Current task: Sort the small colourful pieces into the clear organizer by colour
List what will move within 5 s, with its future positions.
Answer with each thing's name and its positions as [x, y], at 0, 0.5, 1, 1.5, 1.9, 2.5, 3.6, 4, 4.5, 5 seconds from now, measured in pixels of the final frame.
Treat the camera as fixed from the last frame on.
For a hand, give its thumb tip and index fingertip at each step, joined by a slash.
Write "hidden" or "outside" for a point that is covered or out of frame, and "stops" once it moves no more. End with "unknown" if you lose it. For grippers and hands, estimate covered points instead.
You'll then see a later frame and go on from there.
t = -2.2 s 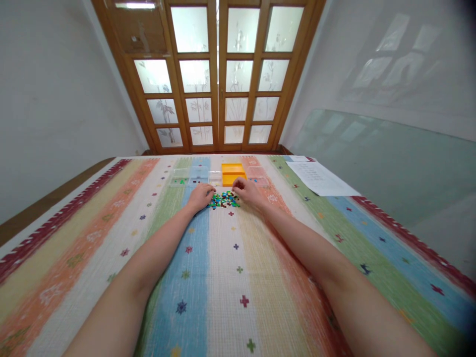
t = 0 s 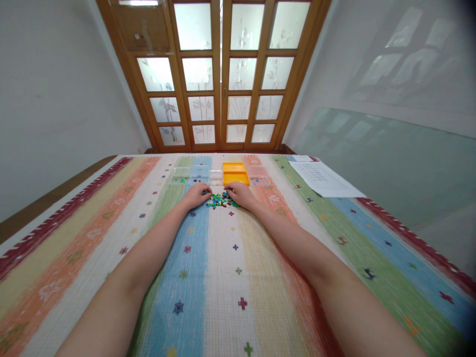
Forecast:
left hand: [211, 195]/[212, 196] [210, 194]/[211, 196] [192, 177]/[192, 177] [177, 175]/[178, 176] [178, 178]/[179, 174] [208, 191]/[210, 191] [199, 183]/[202, 182] [193, 180]/[193, 175] [205, 189]/[208, 187] [213, 195]/[214, 196]
right hand: [228, 191]/[224, 190] [228, 191]/[223, 191] [227, 192]/[223, 191] [227, 192]/[223, 192] [219, 198]/[216, 198] [219, 197]/[216, 196] stops

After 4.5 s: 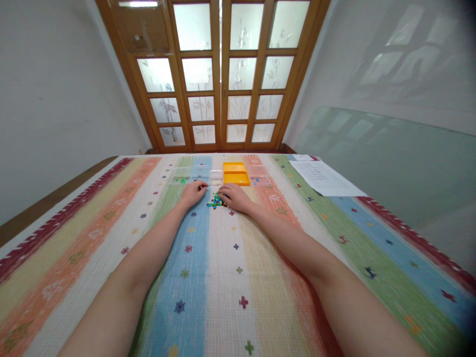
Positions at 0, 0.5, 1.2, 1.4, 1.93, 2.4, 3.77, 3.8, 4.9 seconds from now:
left hand: [206, 189]/[208, 187] [213, 195]/[215, 195] [196, 181]/[196, 179] [184, 178]/[184, 176] [182, 180]/[179, 174] [193, 181]/[194, 177] [209, 191]/[212, 191] [210, 191]/[213, 192] [218, 199]/[221, 199]
right hand: [219, 197]/[216, 195] [220, 195]/[218, 195] [220, 195]/[218, 195] [220, 195]/[218, 195] [218, 198]/[213, 198] [218, 196]/[217, 199] [237, 178]/[233, 176] [237, 179]/[233, 176] [228, 184]/[225, 186]

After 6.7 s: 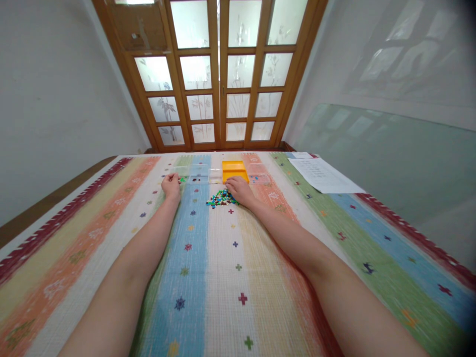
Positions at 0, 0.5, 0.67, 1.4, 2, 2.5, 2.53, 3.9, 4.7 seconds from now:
left hand: [177, 174]/[177, 175] [179, 177]/[178, 174] [184, 177]/[185, 174] [203, 185]/[206, 185] [204, 186]/[207, 186] [206, 187]/[209, 187] [208, 188]/[211, 188] [224, 199]/[223, 190] [214, 195]/[217, 190]
right hand: [226, 185]/[224, 186] [223, 188]/[220, 189] [223, 189]/[220, 189] [215, 201]/[210, 201] [216, 198]/[212, 199] [230, 176]/[223, 177] [233, 174]/[226, 175] [239, 184]/[240, 183] [231, 197]/[231, 190]

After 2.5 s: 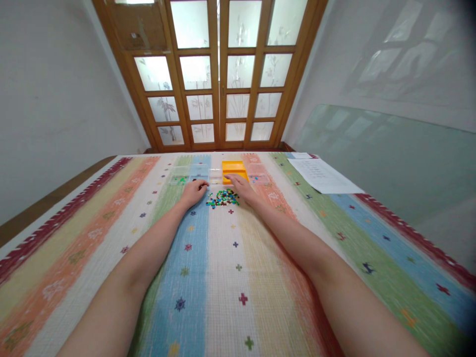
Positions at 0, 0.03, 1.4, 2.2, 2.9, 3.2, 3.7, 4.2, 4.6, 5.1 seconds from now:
pile of small colourful pieces: [223, 198] [223, 198] [230, 196] [229, 193] [232, 193] stops
left hand: [206, 187]/[209, 187] [208, 188]/[211, 188] [224, 199]/[223, 190] [214, 195]/[217, 190] [224, 202]/[228, 200] [226, 203]/[231, 201] [221, 198]/[225, 198] [223, 200]/[229, 195] [221, 197]/[226, 195] [222, 198]/[226, 192]
right hand: [230, 176]/[223, 177] [233, 174]/[226, 175] [239, 184]/[240, 183] [231, 197]/[231, 190] [236, 196]/[235, 192] [237, 201]/[235, 193] [244, 192]/[241, 191] [248, 192]/[246, 190] [242, 190]/[242, 190] [238, 187]/[240, 189]

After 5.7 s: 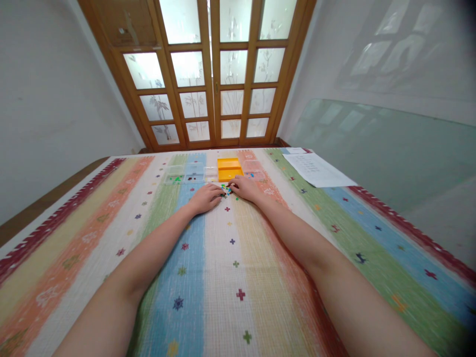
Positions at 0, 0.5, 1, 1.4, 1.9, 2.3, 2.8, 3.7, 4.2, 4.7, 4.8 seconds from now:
left hand: [221, 199]/[228, 195] [223, 200]/[229, 195] [224, 199]/[230, 199] [209, 186]/[215, 183] [189, 182]/[193, 176] [190, 182]/[193, 175] [196, 183]/[198, 177] [198, 185]/[201, 178] stops
right hand: [231, 186]/[229, 187] [230, 187]/[229, 188] [229, 186]/[229, 188] [230, 186]/[229, 188] [228, 186]/[227, 189] [227, 189]/[225, 192] [225, 189]/[224, 193] [224, 188]/[225, 193] [223, 190]/[224, 195] stops

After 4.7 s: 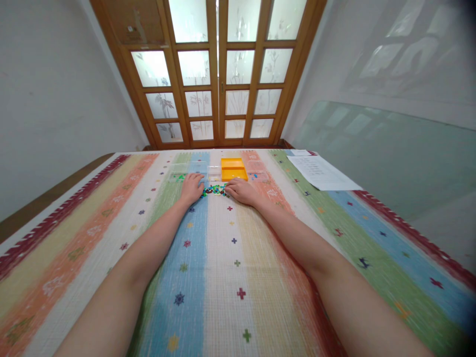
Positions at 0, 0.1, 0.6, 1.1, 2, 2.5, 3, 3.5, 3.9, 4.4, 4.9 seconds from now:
left hand: [202, 184]/[206, 177] [202, 184]/[205, 177] [203, 184]/[206, 177] [203, 184]/[206, 177] [203, 184]/[206, 178] [204, 183]/[208, 178] [204, 183]/[209, 179] [204, 184]/[209, 179] [210, 187]/[215, 185] [215, 192]/[221, 189] [212, 192]/[221, 191]
right hand: [225, 190]/[225, 195] [225, 190]/[225, 195] [234, 178]/[230, 180] [241, 174]/[237, 170] [239, 187]/[237, 188] [259, 171]/[257, 171] [258, 172]/[256, 172] [259, 171]/[255, 169] [252, 173]/[247, 172] [246, 177]/[242, 176] [246, 177]/[241, 176]

